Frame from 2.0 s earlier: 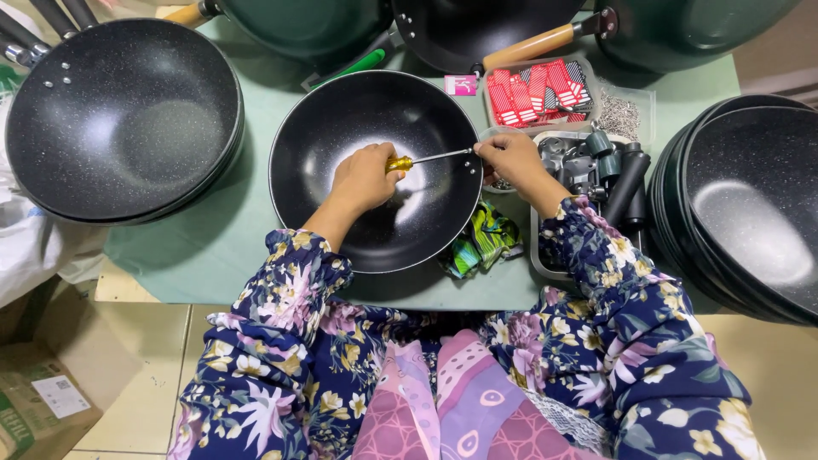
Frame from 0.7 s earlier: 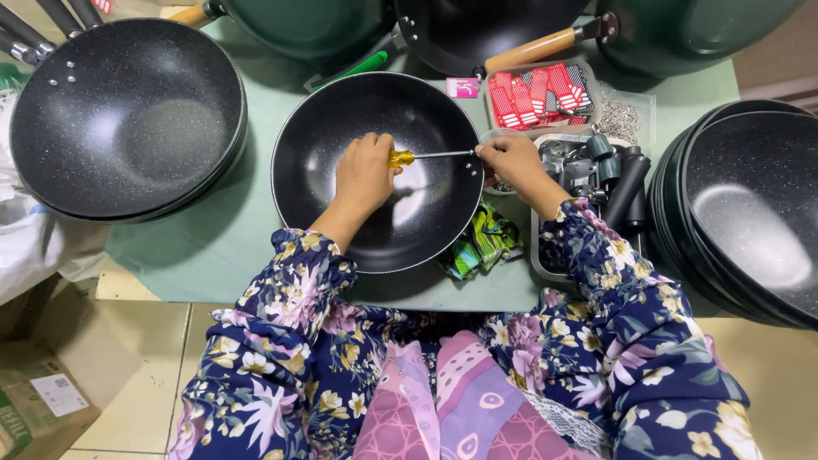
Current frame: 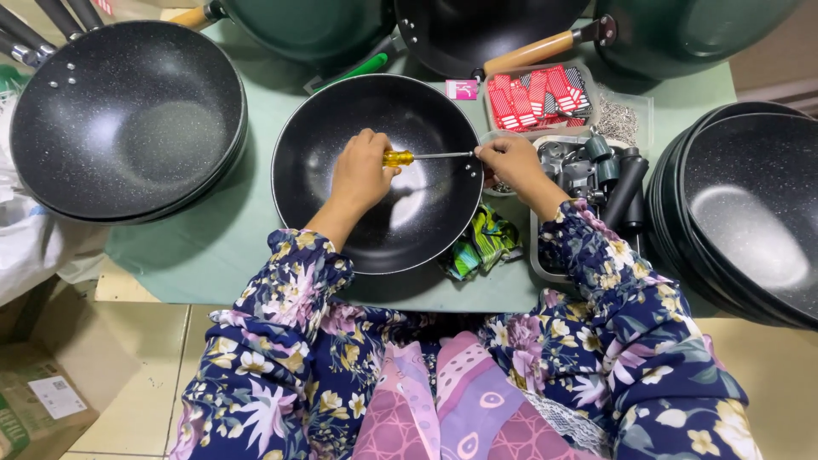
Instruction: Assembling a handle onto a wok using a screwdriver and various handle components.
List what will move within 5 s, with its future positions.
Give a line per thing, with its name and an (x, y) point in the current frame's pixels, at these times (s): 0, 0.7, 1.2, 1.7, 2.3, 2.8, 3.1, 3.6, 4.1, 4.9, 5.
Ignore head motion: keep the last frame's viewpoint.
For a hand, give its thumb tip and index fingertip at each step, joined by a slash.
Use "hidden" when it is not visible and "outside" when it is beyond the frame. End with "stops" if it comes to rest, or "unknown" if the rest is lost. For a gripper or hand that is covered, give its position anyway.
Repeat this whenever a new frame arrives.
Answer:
right hand: (477, 150)/(476, 157) (477, 149)/(477, 156) (476, 151)/(476, 156) (476, 150)/(476, 156) (477, 150)/(476, 156) (479, 147)/(478, 154) (479, 145)/(477, 155) (483, 141)/(477, 157) (489, 132)/(480, 154) stops

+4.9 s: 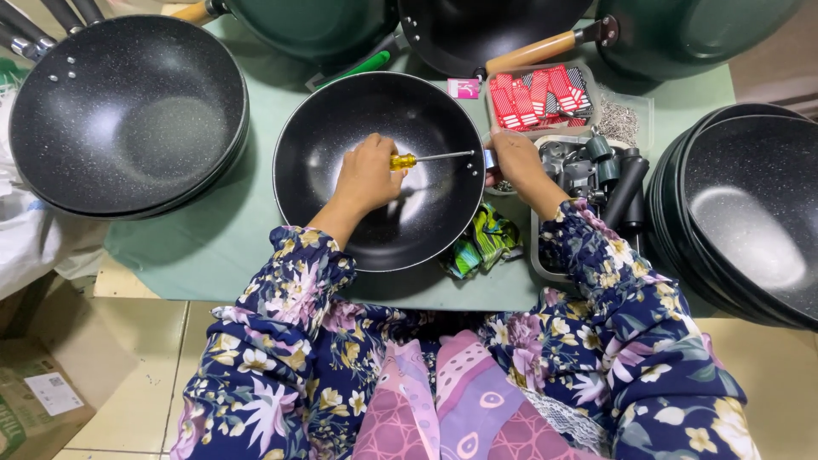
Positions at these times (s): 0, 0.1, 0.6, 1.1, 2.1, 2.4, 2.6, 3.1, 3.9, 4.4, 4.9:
yellow-handled screwdriver: (413, 160) (413, 161) (414, 159) (416, 158) (503, 180) (538, 199) (549, 213) (555, 214) (552, 194) stops
black tubular wok handle: (625, 189) (625, 189) (625, 189) (625, 189) (625, 189) (625, 189) (625, 189) (625, 189) (631, 179) (605, 156) (487, 118)
left hand: (403, 174)/(392, 157) (402, 173)/(392, 162) (404, 172)/(392, 155) (397, 169)/(396, 151) (492, 207)/(488, 186) (539, 228)/(530, 203) (550, 240)/(541, 212) (562, 258)/(560, 226) (602, 196)/(597, 208) (566, 180)/(576, 192) (462, 136)/(473, 130)
right hand: (493, 128)/(482, 152) (493, 129)/(482, 152) (493, 130)/(482, 152) (485, 130)/(474, 144) (528, 171)/(517, 169) (536, 194)/(537, 182) (547, 204)/(552, 194) (549, 211)/(551, 202) (610, 187)/(618, 169) (581, 185)/(620, 115) (479, 150)/(506, 68)

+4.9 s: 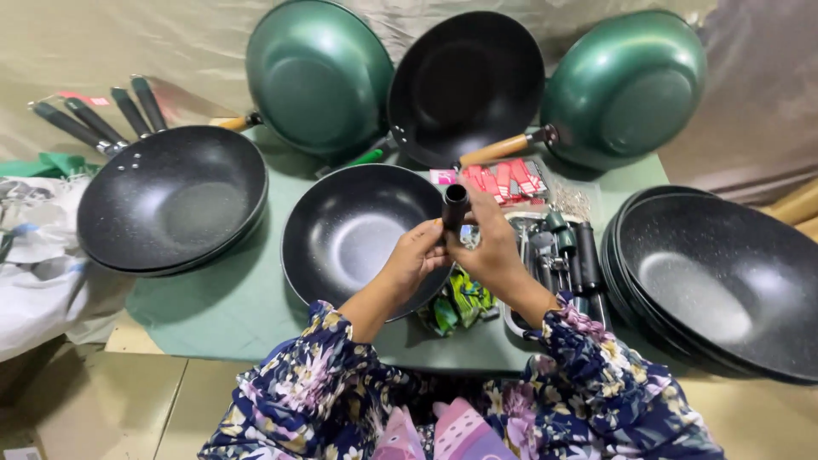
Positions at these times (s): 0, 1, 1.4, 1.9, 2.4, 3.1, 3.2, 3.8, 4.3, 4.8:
black tubular wok handle: (454, 211) (412, 220) (406, 230) (428, 240) (424, 227) (414, 223) (415, 222) (428, 235) (425, 229) (423, 225)
left hand: (441, 226)/(450, 221) (386, 207)/(379, 196) (410, 218)/(387, 185) (445, 251)/(438, 218) (423, 227)/(411, 205) (385, 207)/(384, 204) (385, 208)/(381, 204) (436, 246)/(430, 221) (417, 225)/(412, 202) (391, 216)/(393, 212)
right hand: (450, 234)/(460, 177) (418, 240)/(422, 208) (413, 259)/(415, 238) (410, 249)/(415, 239) (425, 247)/(426, 226) (425, 237)/(421, 214) (432, 235)/(426, 212) (424, 252)/(424, 235) (429, 249)/(428, 228) (421, 235)/(436, 208)

